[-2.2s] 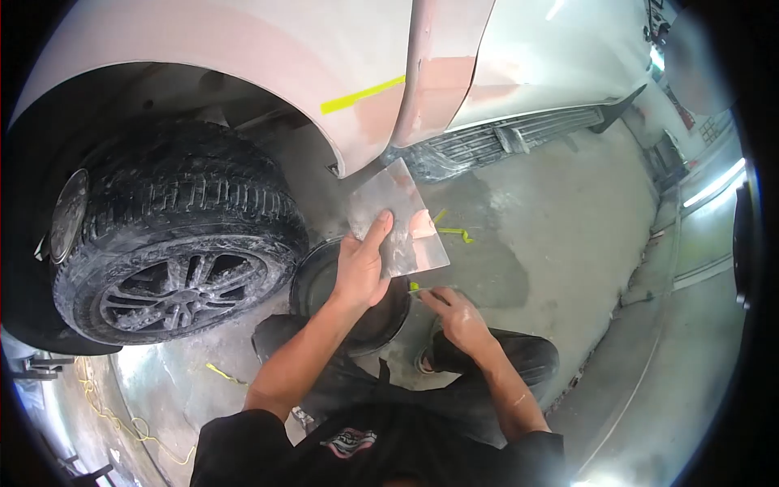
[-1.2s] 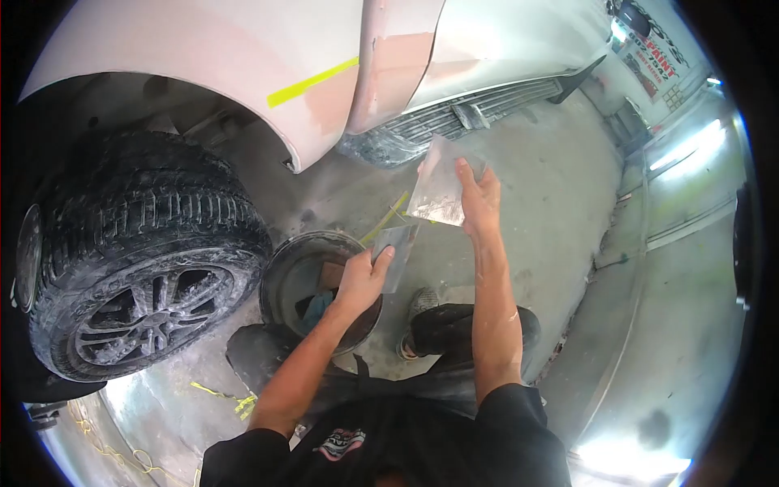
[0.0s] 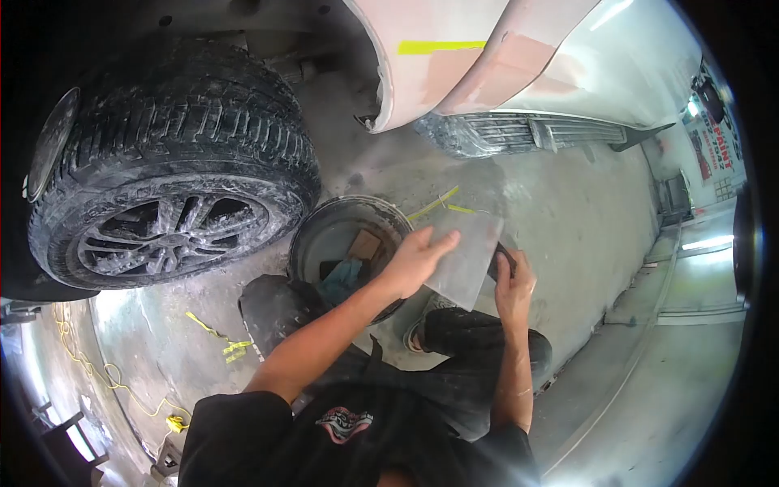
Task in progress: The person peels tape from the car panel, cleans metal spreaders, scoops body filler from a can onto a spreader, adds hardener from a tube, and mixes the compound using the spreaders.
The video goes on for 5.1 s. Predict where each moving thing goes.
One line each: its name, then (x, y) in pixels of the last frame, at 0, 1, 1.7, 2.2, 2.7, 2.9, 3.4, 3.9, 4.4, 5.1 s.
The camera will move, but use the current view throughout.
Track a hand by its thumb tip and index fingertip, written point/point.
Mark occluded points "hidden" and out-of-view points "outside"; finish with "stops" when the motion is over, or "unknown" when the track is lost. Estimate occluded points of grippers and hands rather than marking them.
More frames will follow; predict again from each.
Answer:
small metal spreader: (461, 256) (436, 240) (442, 225) (451, 227) (450, 228) (448, 227) (444, 225) (445, 224) (444, 221) (463, 240)
large metal spreader: (500, 262) (457, 300) (563, 115) (536, 122) (556, 104) (556, 103) (542, 112) (550, 106) (605, 98) (508, 242)
left hand: (451, 230)/(459, 230) (445, 239)/(438, 236) (446, 228)/(435, 223) (453, 226)/(442, 231) (453, 226)/(444, 231) (450, 227)/(441, 231) (446, 226)/(439, 228) (445, 227)/(439, 228) (443, 223)/(435, 228) (464, 246)/(455, 234)
right hand: (502, 258)/(504, 251) (474, 280)/(473, 277) (569, 124)/(570, 125) (536, 130)/(539, 121) (551, 122)/(555, 107) (556, 115)/(556, 107) (543, 123)/(545, 119) (550, 116)/(552, 111) (609, 108)/(612, 96) (534, 226)/(518, 223)

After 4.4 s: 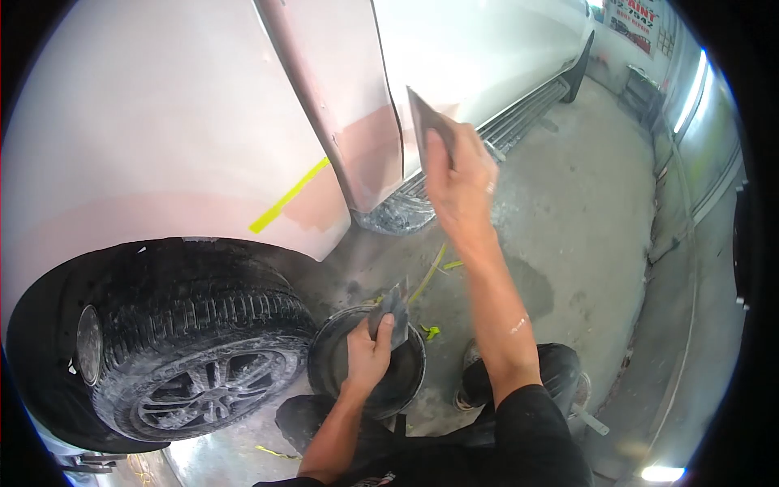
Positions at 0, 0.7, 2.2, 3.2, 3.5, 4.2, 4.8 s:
small metal spreader: (391, 314) (401, 328) (358, 322) (361, 317) (363, 315) stops
large metal spreader: (430, 128) (447, 307) (355, 260) (365, 277) stops
left hand: (388, 318)/(389, 321) (401, 334)/(396, 324) (340, 315)/(354, 308) (344, 308)/(356, 305) (344, 307)/(356, 303) stops
right hand: (438, 134)/(438, 117) (463, 280)/(451, 283) (395, 253)/(398, 237) (282, 236)/(246, 229) (284, 238)/(248, 231) (272, 231)/(250, 229) (283, 245)/(252, 233)

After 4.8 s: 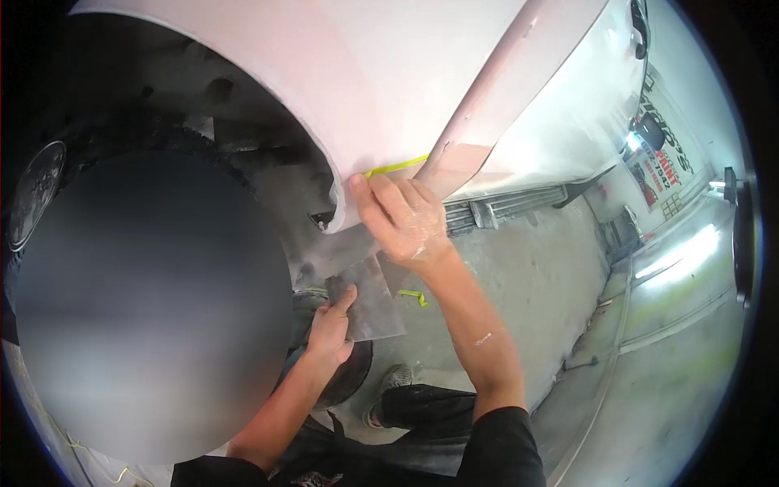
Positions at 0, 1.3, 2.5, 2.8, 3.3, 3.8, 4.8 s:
small metal spreader: (368, 302) (358, 297) (361, 299) (359, 303) (345, 348) (349, 370) (407, 354)
large metal spreader: (388, 268) (385, 256) (386, 258) (388, 267) (378, 306) (382, 326) (442, 312)
yellow masking tape strip: (396, 167) (462, 193) (507, 264) (492, 296) (472, 305) (485, 305) (503, 340)
left hand: (352, 287)/(358, 286) (342, 284)/(344, 282) (345, 286)/(350, 280) (348, 288)/(353, 282) (345, 337)/(341, 326) (348, 362)/(345, 349) (406, 348)/(402, 337)
right hand: (373, 207)/(361, 178) (499, 244)/(492, 232) (542, 257)/(538, 257) (479, 297)/(484, 287) (458, 298)/(460, 296) (463, 300)/(470, 291) (461, 315)/(431, 310)

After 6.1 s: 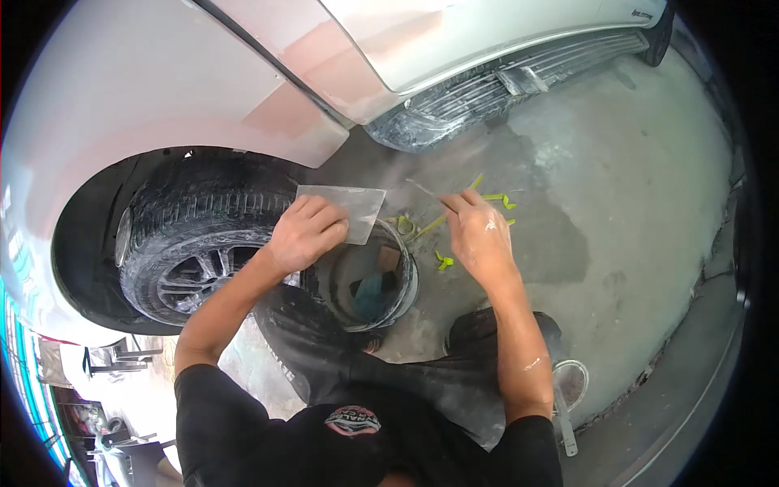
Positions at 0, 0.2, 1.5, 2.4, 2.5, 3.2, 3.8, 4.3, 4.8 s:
small metal spreader: (346, 212) (349, 209) (354, 226) (367, 234) (333, 212) (394, 252) (346, 209) (365, 221) (360, 237)
large metal spreader: (426, 191) (412, 225) (380, 243) (391, 235) (398, 246) (438, 206) (405, 264) (434, 223) (427, 208)
left hand: (338, 236)/(340, 226) (342, 234)/(346, 225) (342, 217)/(356, 224) (358, 234)/(356, 232) (333, 224)/(334, 228) (377, 253)/(377, 235) (340, 217)/(342, 219) (373, 230)/(383, 236) (352, 222)/(354, 230)
right hand: (452, 218)/(445, 205) (427, 233)/(415, 218) (401, 242)/(375, 222) (404, 222)/(415, 223) (406, 234)/(418, 230) (438, 206)/(437, 218) (414, 238)/(413, 235) (434, 239)/(435, 222) (443, 231)/(438, 220)

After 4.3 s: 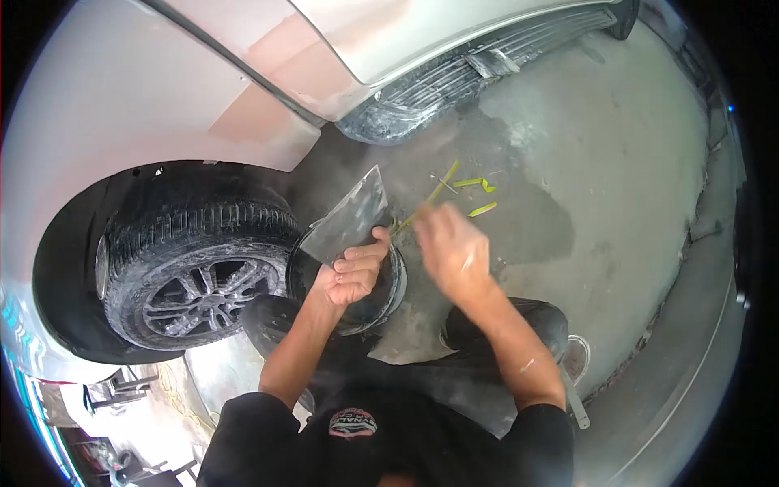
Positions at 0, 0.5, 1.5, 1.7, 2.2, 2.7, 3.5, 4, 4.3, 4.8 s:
small metal spreader: (349, 222) (345, 238) (346, 354) (328, 378) (343, 326) (444, 336) (464, 344) (425, 281) (480, 315) (453, 296)
large metal spreader: (422, 215) (412, 201) (342, 348) (324, 359) (357, 286) (481, 301) (485, 325) (494, 345) (542, 309) (477, 311)
left hand: (358, 229)/(371, 234) (335, 224)/(338, 232) (343, 374)/(352, 356) (309, 385)/(325, 368) (334, 332)/(339, 315) (438, 335)/(445, 327) (444, 345)/(449, 324) (423, 276)/(427, 272) (460, 317)/(457, 332) (443, 287)/(469, 277)
right hand: (424, 232)/(424, 215) (431, 222)/(425, 212) (338, 353)/(334, 333) (343, 367)/(355, 365) (501, 309)/(506, 303) (524, 369)/(525, 362) (497, 328)/(503, 317) (507, 352)/(511, 338) (540, 320)/(544, 312) (480, 335)/(489, 310)

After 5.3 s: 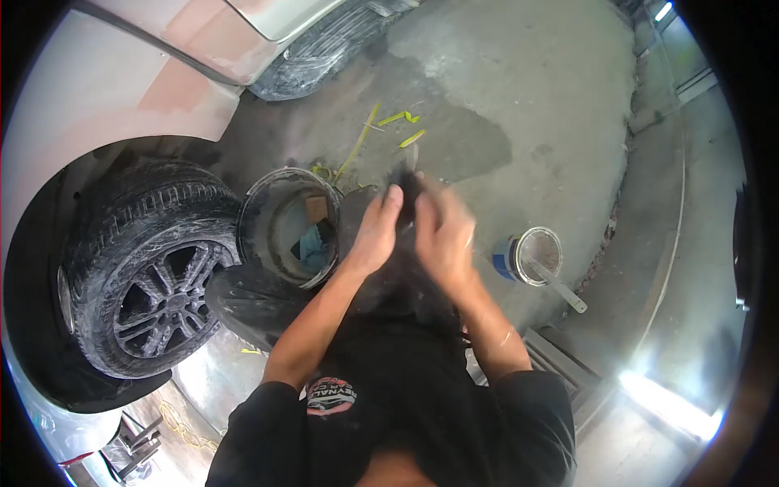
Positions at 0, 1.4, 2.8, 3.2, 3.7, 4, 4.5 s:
small metal spreader: (402, 177) (400, 215) (420, 243) (399, 251) (426, 277) (394, 252) (418, 241)
large metal spreader: (413, 192) (407, 209) (439, 215) (421, 207) (434, 245) (404, 217) (426, 193)
left hand: (394, 186)/(409, 172) (379, 204)/(390, 213) (410, 242)/(410, 236) (384, 235)/(394, 238) (417, 276)/(416, 267) (378, 245)/(378, 242) (401, 234)/(413, 244)
right hand: (422, 202)/(425, 178) (421, 239)/(416, 214) (485, 221)/(486, 234) (462, 234)/(457, 240) (441, 233)/(443, 232) (490, 233)/(492, 241) (472, 250)/(462, 250)

